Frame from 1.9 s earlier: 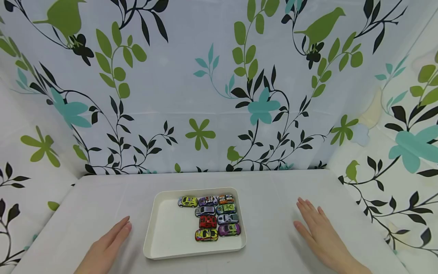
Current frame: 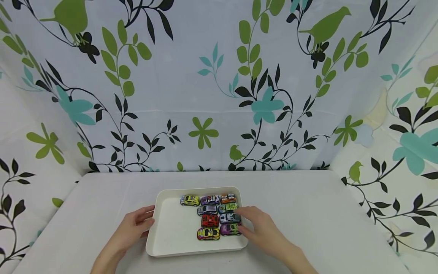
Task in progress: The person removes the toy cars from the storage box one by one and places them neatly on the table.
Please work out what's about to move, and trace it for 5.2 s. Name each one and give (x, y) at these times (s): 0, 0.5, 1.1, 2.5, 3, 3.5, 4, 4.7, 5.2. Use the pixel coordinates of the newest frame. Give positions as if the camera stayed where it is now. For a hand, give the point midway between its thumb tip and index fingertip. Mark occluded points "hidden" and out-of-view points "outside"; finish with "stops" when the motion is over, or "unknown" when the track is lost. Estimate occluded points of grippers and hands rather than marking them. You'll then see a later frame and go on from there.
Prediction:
purple toy car: (231, 229) (232, 229) (231, 229) (241, 212) (255, 203) (261, 201) stops
right hand: (232, 219) (227, 225) (226, 228) (237, 212) (251, 203) (258, 200) stops

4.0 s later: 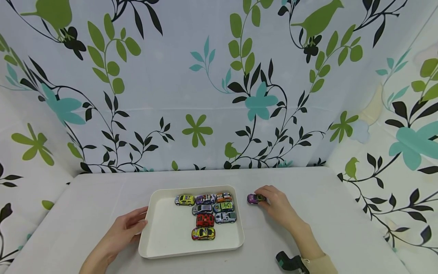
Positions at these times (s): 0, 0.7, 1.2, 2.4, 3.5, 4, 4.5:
right hand: (253, 198) (253, 198) (253, 197) (251, 195) (224, 210) (221, 216) (221, 216)

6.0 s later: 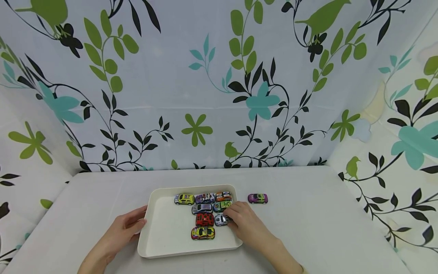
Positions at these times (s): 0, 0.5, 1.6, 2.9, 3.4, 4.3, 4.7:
white and blue toy car: (224, 219) (223, 219) (232, 207) (253, 202) (257, 206) stops
right hand: (222, 218) (221, 218) (231, 207) (251, 202) (255, 204) (257, 208) (257, 208)

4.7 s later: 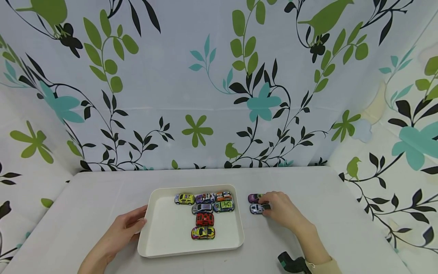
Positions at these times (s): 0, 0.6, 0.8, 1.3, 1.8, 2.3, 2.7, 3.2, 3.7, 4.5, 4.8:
right hand: (258, 208) (258, 207) (258, 207) (258, 206) (252, 200) (242, 200) (233, 203) (228, 204) (222, 206) stops

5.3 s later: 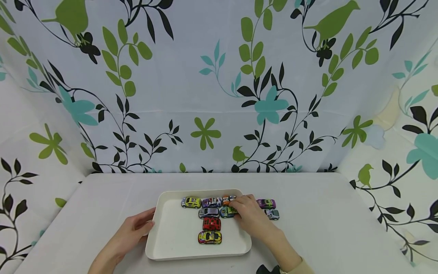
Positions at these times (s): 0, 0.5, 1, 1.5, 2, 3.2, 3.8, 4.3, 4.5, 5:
green and blue toy car: (230, 212) (230, 212) (232, 210) (233, 207) (234, 208) (263, 221) (273, 225) (276, 230) (276, 232) (277, 234)
right hand: (229, 210) (229, 210) (229, 209) (231, 208) (232, 208) (257, 215) (267, 219) (272, 223) stops

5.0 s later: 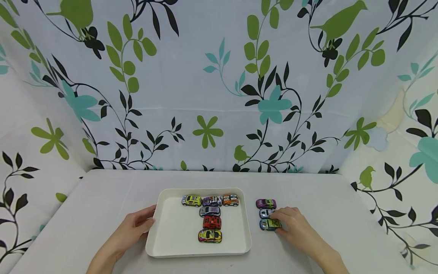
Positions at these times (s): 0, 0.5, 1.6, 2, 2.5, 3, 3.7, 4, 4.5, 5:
green and blue toy car: (270, 225) (270, 223) (265, 235) stops
right hand: (269, 223) (270, 223) (256, 213) (240, 205) (228, 201) (227, 200) (227, 200) (227, 201) (228, 202) (233, 200)

